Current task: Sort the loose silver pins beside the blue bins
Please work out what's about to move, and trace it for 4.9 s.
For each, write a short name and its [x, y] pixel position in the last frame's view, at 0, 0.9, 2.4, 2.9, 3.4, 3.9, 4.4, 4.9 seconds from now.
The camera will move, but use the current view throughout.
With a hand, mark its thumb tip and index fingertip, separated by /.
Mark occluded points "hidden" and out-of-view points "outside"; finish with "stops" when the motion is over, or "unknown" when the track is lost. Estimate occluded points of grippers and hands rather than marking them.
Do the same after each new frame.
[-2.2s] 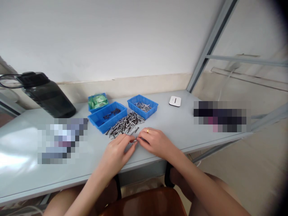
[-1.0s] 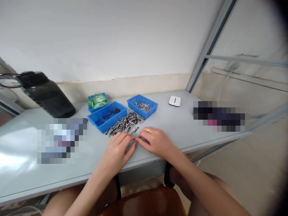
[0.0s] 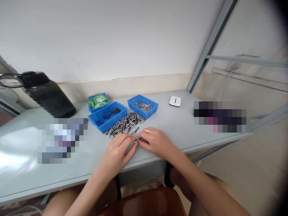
right hand: [139, 140]/[142, 142] [139, 141]/[141, 142] [137, 143]/[141, 143] [138, 142]/[141, 143] [138, 141]/[141, 143] [138, 141]/[142, 144] [139, 138]/[137, 129] [140, 140]/[137, 139]

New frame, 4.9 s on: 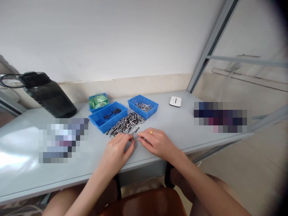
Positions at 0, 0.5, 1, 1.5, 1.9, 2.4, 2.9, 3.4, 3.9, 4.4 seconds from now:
right hand: [140, 140]/[138, 139] [139, 140]/[138, 141] [141, 138]/[138, 137] [140, 141]/[139, 142] [141, 139]/[137, 131] [138, 142]/[138, 143] [137, 141]/[135, 138] [138, 140]/[137, 142] [139, 139]/[137, 135] [143, 135]/[139, 135]

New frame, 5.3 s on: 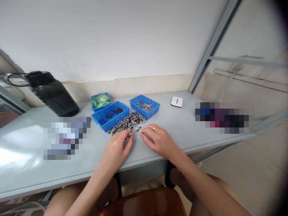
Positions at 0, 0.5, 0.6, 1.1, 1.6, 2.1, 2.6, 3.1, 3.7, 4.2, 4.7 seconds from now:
left hand: [132, 137]/[132, 132] [133, 139]/[134, 137] [134, 139]/[134, 137] [134, 139]/[135, 139] [131, 140]/[130, 144] [133, 141]/[127, 151] [126, 164]/[116, 183] [76, 202]/[99, 178] [108, 138]/[110, 136] [103, 215]/[120, 182] [131, 143]/[132, 138]
right hand: [143, 135]/[141, 135] [148, 121]/[148, 111] [148, 120]/[148, 110] [144, 130]/[140, 125] [142, 133]/[139, 131] [142, 132]/[139, 130] [142, 133]/[140, 131] [142, 132]/[140, 131] [143, 132]/[138, 128] [144, 131]/[138, 126] [143, 132]/[141, 132]

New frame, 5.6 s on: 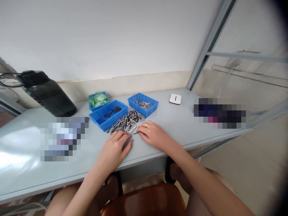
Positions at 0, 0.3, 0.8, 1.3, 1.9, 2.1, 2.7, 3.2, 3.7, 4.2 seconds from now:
black metal screw: [136, 133] [136, 135] [134, 138] [134, 137] [134, 138] [134, 138] [134, 138] [134, 138] [134, 138] [134, 140]
right hand: [140, 132]/[137, 134] [140, 134]/[137, 136] [138, 138]/[136, 140] [138, 139]/[135, 139] [138, 139]/[136, 140] [138, 139]/[136, 139] [138, 138]/[136, 140] [138, 138]/[136, 140] [137, 139]/[136, 140] [136, 141]/[137, 142]

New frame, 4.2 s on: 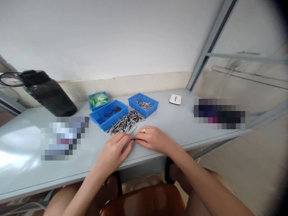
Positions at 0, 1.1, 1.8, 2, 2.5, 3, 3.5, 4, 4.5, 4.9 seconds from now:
right hand: [136, 141]/[137, 142] [137, 139]/[136, 140] [137, 139]/[135, 139] [137, 140]/[137, 142] [137, 141]/[134, 138] [137, 139]/[136, 138] [138, 137]/[136, 135] [137, 144]/[134, 141] [140, 133]/[137, 131] [142, 126]/[138, 121]

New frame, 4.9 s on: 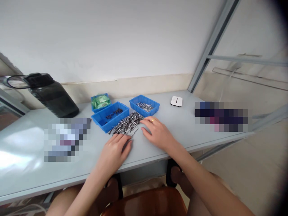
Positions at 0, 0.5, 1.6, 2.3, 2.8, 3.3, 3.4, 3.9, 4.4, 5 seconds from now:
silver metal pin: [135, 132] [135, 132] [135, 132] [134, 138] [133, 138] [131, 137] [132, 136] [133, 136] [131, 139] [133, 140]
right hand: [143, 128]/[139, 123] [121, 119]/[119, 116] [137, 135]/[135, 133] [137, 136]/[135, 138] [136, 136]/[135, 138] [136, 134]/[136, 137] [136, 134]/[136, 137] [137, 134]/[136, 136] [136, 137]/[135, 139] [136, 138]/[136, 140]

